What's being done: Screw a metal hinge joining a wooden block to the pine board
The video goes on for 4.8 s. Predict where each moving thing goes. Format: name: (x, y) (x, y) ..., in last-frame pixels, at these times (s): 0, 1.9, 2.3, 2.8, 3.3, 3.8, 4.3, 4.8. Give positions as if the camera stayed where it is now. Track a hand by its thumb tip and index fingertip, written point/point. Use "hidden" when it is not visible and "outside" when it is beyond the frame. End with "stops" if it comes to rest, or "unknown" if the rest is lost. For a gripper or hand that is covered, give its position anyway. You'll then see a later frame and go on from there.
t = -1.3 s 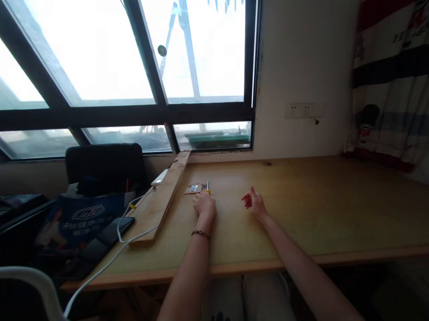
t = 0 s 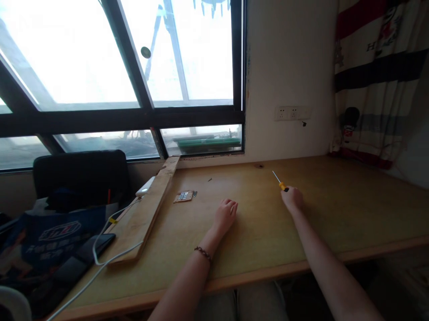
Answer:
small bunch of silver screws: (210, 179) hidden (210, 183) (197, 191) (199, 192) (201, 192) (203, 192) (218, 188)
left hand: (236, 203)/(238, 206) (210, 180)/(210, 182) (206, 184)/(210, 183) (195, 190)/(195, 188) (197, 193)/(196, 193) (196, 193)/(197, 193) (200, 194)/(202, 193) (216, 192)/(216, 189)
right hand: (284, 189)/(285, 187) (260, 190)/(260, 186) stops

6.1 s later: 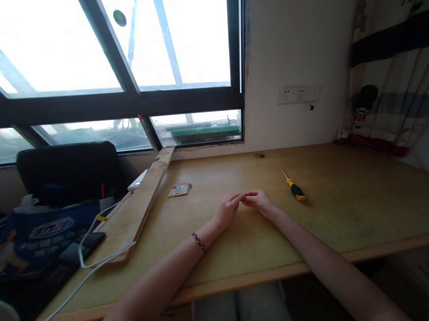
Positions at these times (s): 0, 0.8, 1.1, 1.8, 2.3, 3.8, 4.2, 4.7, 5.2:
small bunch of silver screws: (241, 197) (278, 185) hidden hidden hidden (280, 187) stops
small bunch of silver screws: (190, 186) hidden hidden hidden (193, 188) (239, 200) (241, 196) hidden hidden
left hand: (240, 201)/(246, 195) (191, 188)/(189, 188) (191, 188)/(190, 188) (191, 189)/(191, 188) (191, 189)/(191, 189) (240, 197)/(238, 199) (240, 198)/(239, 193) (241, 201)/(241, 203) (242, 202)/(242, 204)
right hand: (242, 197)/(243, 196) (279, 187)/(281, 188) (279, 187)/(281, 188) (277, 186)/(279, 187) (280, 185)/(282, 187) (240, 202)/(239, 201) (245, 197)/(244, 197) (279, 187)/(279, 188) (276, 186)/(277, 187)

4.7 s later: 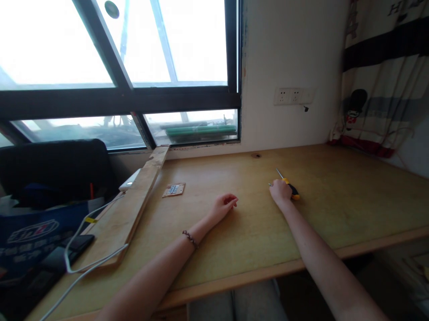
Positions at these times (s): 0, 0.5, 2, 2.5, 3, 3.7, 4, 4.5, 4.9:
long pine board: (132, 202) (132, 202) (132, 202) (136, 191) (175, 189) (232, 186) stops
right hand: (274, 186)/(274, 187) (272, 185)/(273, 187) (265, 182)/(265, 183) (261, 184)/(260, 185) (223, 189)/(224, 183) (240, 186)/(237, 178) (240, 189)/(236, 183) (236, 186)/(233, 184) (237, 188)/(239, 191)

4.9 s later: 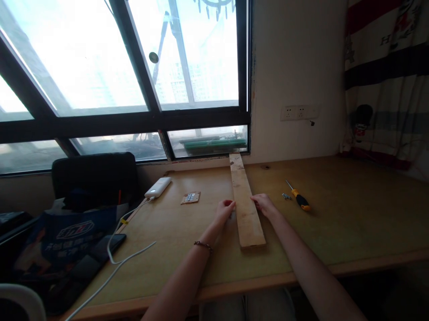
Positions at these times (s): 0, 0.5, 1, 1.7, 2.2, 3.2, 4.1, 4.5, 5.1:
yellow and black screwdriver: (298, 195) (298, 195) (298, 195) (299, 193) (286, 181) (263, 185) (269, 193) (269, 194) (270, 196)
small flat wooden block: (190, 197) (190, 197) (190, 197) (190, 197) (190, 197) (198, 197) (221, 197) (228, 198) (237, 195)
metal hinge: (192, 196) (192, 196) (192, 196) (192, 196) (192, 196) (199, 196) (221, 196) (228, 197) (242, 199)
left hand: (237, 203)/(236, 203) (242, 212)/(241, 202) (245, 211)/(240, 200) (238, 206)/(241, 204) (217, 198)/(219, 195) (205, 198)/(199, 194) (225, 202)/(221, 192) (232, 204)/(228, 193) (243, 213)/(240, 196)
right hand: (249, 197)/(251, 199) (252, 195)/(251, 196) (254, 194)/(252, 194) (295, 196)/(296, 193) (288, 180)/(284, 172) (264, 194)/(258, 187) (267, 197)/(269, 192) (268, 199)/(269, 193) (240, 202)/(240, 195)

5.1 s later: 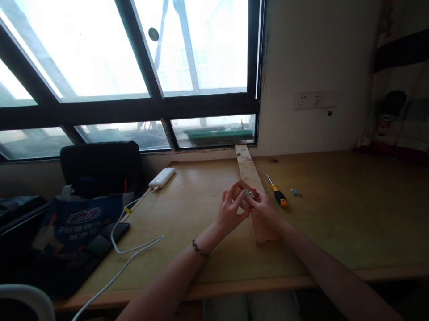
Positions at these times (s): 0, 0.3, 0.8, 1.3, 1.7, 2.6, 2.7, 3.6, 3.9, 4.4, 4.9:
small flat wooden block: (243, 190) (243, 186) (237, 188) (231, 185) (225, 176) (231, 172) (231, 173) stops
metal hinge: (249, 194) (251, 192) (257, 188) (263, 183) (259, 173) (242, 168) (241, 168) (240, 173) stops
left hand: (249, 209)/(247, 191) (245, 198)/(241, 188) (240, 194)/(244, 200) (238, 194)/(240, 197) (233, 180)/(232, 182) (238, 177)/(236, 178) (238, 176)/(237, 178) stops
right hand: (246, 197)/(246, 190) (251, 193)/(250, 184) (257, 188)/(257, 186) (260, 186)/(261, 184) (258, 173)/(260, 172) (241, 168)/(242, 166) (241, 170)/(241, 167) (240, 175)/(241, 173) stops

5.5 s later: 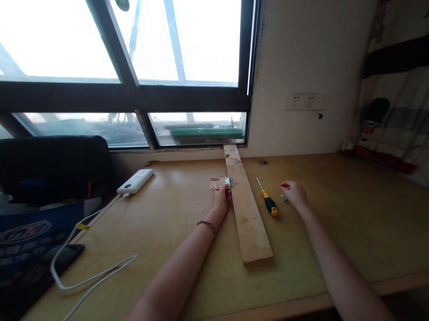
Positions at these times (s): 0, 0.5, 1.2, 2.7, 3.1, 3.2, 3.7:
single silver screw: hidden (290, 198) (291, 197) (228, 180) (228, 180) (228, 180) hidden
right hand: (282, 187)/(280, 186) (289, 199)/(290, 199) (289, 196)/(292, 197) (227, 178)/(226, 178) (227, 179)/(227, 179) (227, 179)/(227, 179) (256, 170)/(256, 171)

